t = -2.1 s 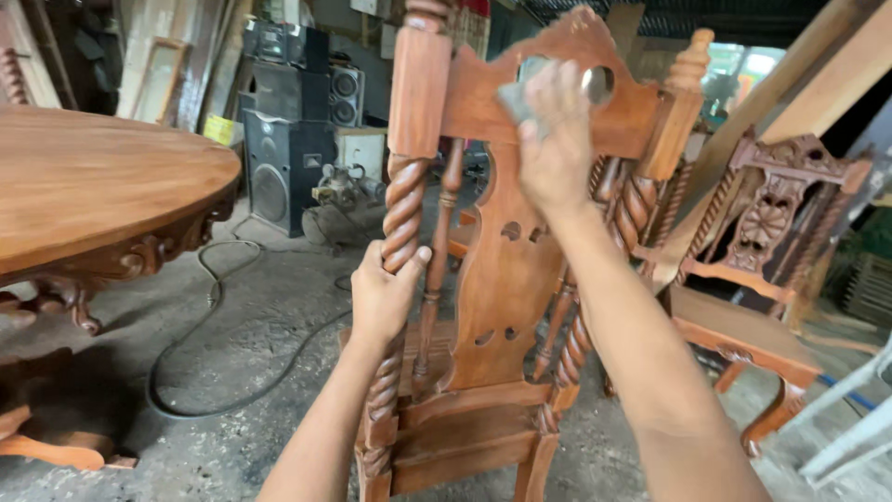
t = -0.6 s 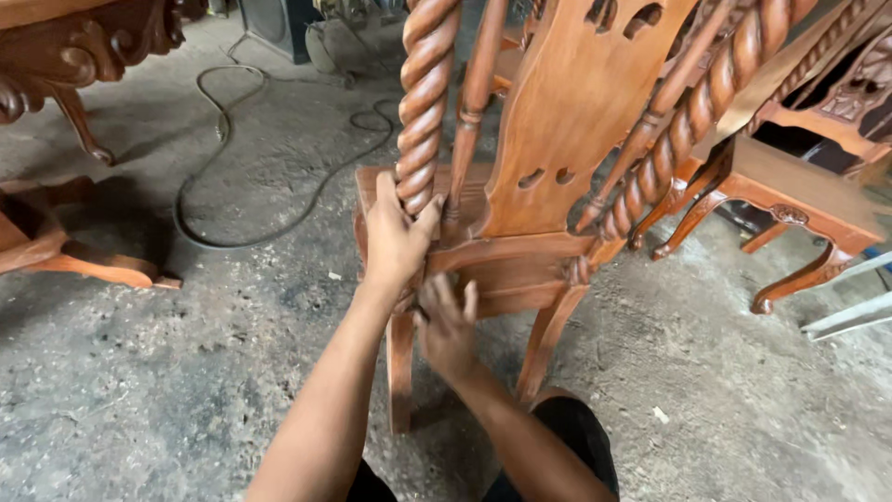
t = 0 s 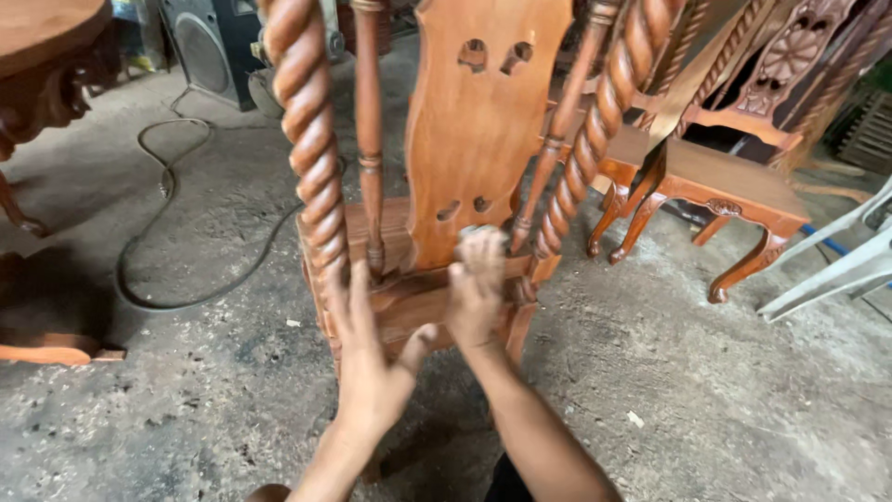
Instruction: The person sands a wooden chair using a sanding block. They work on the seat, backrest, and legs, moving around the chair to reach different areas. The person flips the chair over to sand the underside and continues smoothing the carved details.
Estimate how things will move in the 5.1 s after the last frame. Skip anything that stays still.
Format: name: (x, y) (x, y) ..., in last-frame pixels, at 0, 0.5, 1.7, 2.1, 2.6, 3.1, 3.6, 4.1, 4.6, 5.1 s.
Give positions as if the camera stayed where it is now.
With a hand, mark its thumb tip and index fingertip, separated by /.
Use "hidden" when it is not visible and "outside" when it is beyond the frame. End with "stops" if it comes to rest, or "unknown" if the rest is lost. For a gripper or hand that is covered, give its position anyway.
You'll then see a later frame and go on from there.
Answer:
carved wooden chair with twisted posts: (457, 188) (443, 171) (455, 156) (455, 163) (464, 157) (462, 149) (460, 149) (455, 162) (457, 171) (469, 171)
gray sanding block: (481, 238) (479, 127) (522, 177) (544, 180) outside (593, 56) outside outside (549, 231) (522, 292)
left hand: (425, 326)/(348, 265) (390, 85)/(352, 55) (375, 100)/(338, 49) (377, 101)/(340, 53) (388, 115)/(344, 61) (384, 112)/(344, 60) (383, 118)/(342, 61) (380, 135)/(341, 79) (380, 125)/(338, 70) (434, 146)/(393, 89)
right hand: (462, 270)/(468, 243) (462, 167)/(479, 129) (549, 165)/(528, 147) (560, 190)/(550, 156) (628, 55)/(647, 7) (563, 80)/(594, 55) outside outside (571, 246)/(556, 216) (527, 291)/(530, 268)

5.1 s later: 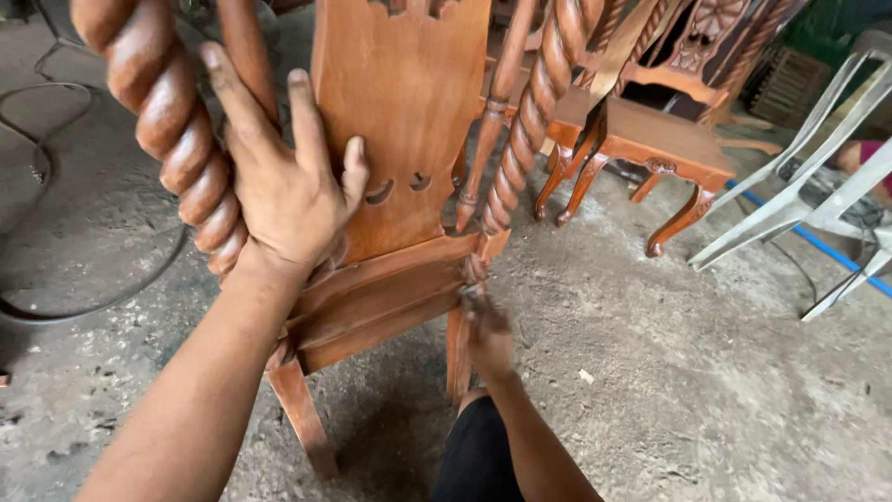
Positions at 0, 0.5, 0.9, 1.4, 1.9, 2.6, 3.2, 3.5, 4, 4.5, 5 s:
carved wooden chair with twisted posts: (401, 174) (406, 181) (399, 182) (393, 174) (385, 185) (357, 184) (314, 179) (331, 139) (323, 171) (331, 169) (365, 188)
gray sanding block: (475, 298) (488, 296) (308, 337) (438, 307) (449, 275) (469, 218) (231, 68) (356, 211) (426, 196) outside (467, 324)
left hand: (354, 147)/(290, 76) (355, 148)/(304, 108) (354, 153)/(303, 115) (320, 206)/(295, 146) (241, 193)/(196, 208) (320, 218)/(295, 189) (246, 111)/(246, 43) (362, 247)/(364, 198) (429, 231)/(428, 162) outside (458, 328)/(451, 322)
right hand: (481, 297)/(482, 271) (479, 297)/(480, 267) (327, 344)/(315, 328) (445, 321)/(438, 316) (575, 142)/(544, 139) (467, 222)/(452, 216) (456, 191)/(439, 170) (439, 223)/(417, 227) (400, 259)/(381, 233) (443, 228)/(362, 225) (505, 324)/(464, 297)

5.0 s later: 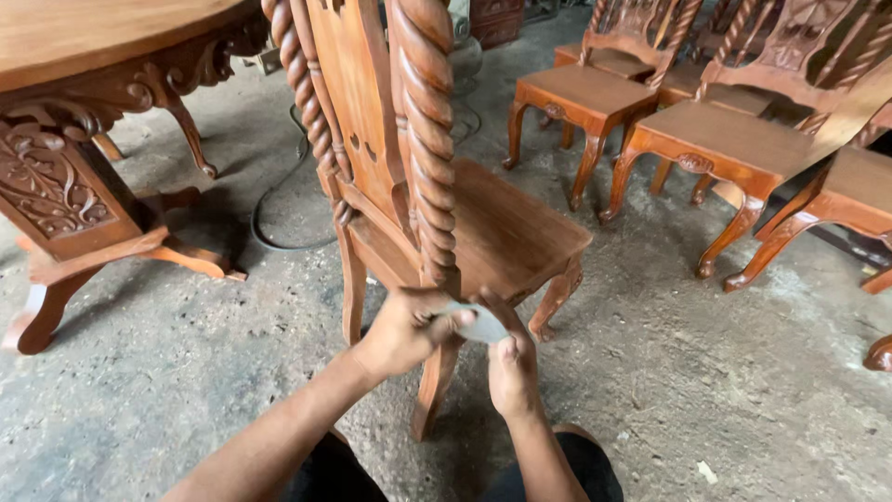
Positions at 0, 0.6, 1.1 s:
gray sanding block: (477, 322) (476, 258) (458, 261)
left hand: (467, 324)/(468, 318) (471, 141)/(449, 125) (406, 174)/(451, 182)
right hand: (506, 331)/(483, 297) (475, 258)/(461, 243) (444, 257)/(453, 230)

